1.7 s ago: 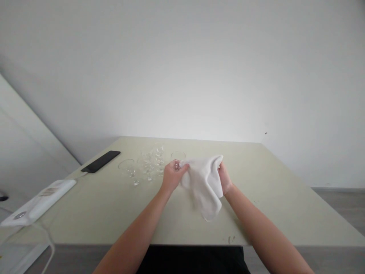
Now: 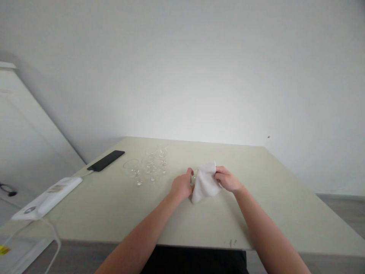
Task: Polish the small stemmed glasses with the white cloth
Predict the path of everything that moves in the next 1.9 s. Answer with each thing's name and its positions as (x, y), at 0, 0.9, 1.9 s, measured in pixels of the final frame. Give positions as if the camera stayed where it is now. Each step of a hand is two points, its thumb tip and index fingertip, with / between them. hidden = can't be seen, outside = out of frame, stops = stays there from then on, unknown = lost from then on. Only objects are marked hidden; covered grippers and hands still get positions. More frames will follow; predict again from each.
white cloth: (205, 183) (199, 182) (201, 189)
right hand: (215, 180)/(206, 177) (200, 183)/(197, 180) (199, 188)/(199, 178)

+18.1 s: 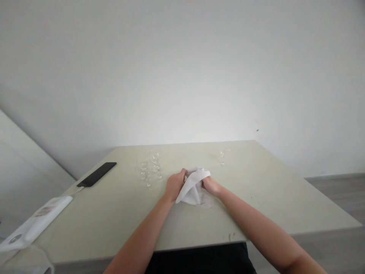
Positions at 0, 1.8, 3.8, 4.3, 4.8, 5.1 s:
white cloth: (193, 187) (203, 191) (200, 187) (203, 195) (204, 196) (200, 190)
left hand: (187, 180)/(186, 177) (190, 184)/(190, 177) (187, 170)/(186, 167) (184, 174)/(187, 167) (189, 178)/(189, 166) (191, 174)/(189, 166)
right hand: (196, 174)/(191, 179) (194, 184)/(196, 185) (190, 184)/(187, 180) (191, 187)/(188, 188) (192, 189)/(191, 190) (190, 185)/(186, 183)

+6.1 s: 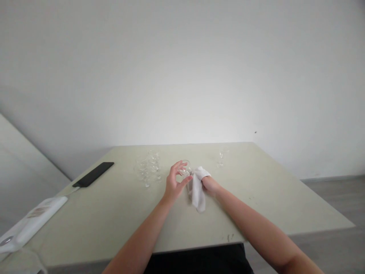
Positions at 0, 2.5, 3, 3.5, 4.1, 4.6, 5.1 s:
white cloth: (198, 187) (197, 182) (195, 183) (192, 181) (196, 180) (193, 185) (198, 196)
small clear stemmed glass: (186, 170) (225, 162) stops
left hand: (191, 177)/(182, 162) (195, 180)/(195, 171) (192, 182)/(191, 186) unknown
right hand: (195, 171)/(193, 174) (197, 172)/(192, 168) (202, 167)/(192, 174) (191, 177)/(187, 181) (197, 173)/(191, 176) (196, 175)/(194, 181) (202, 181)/(195, 184)

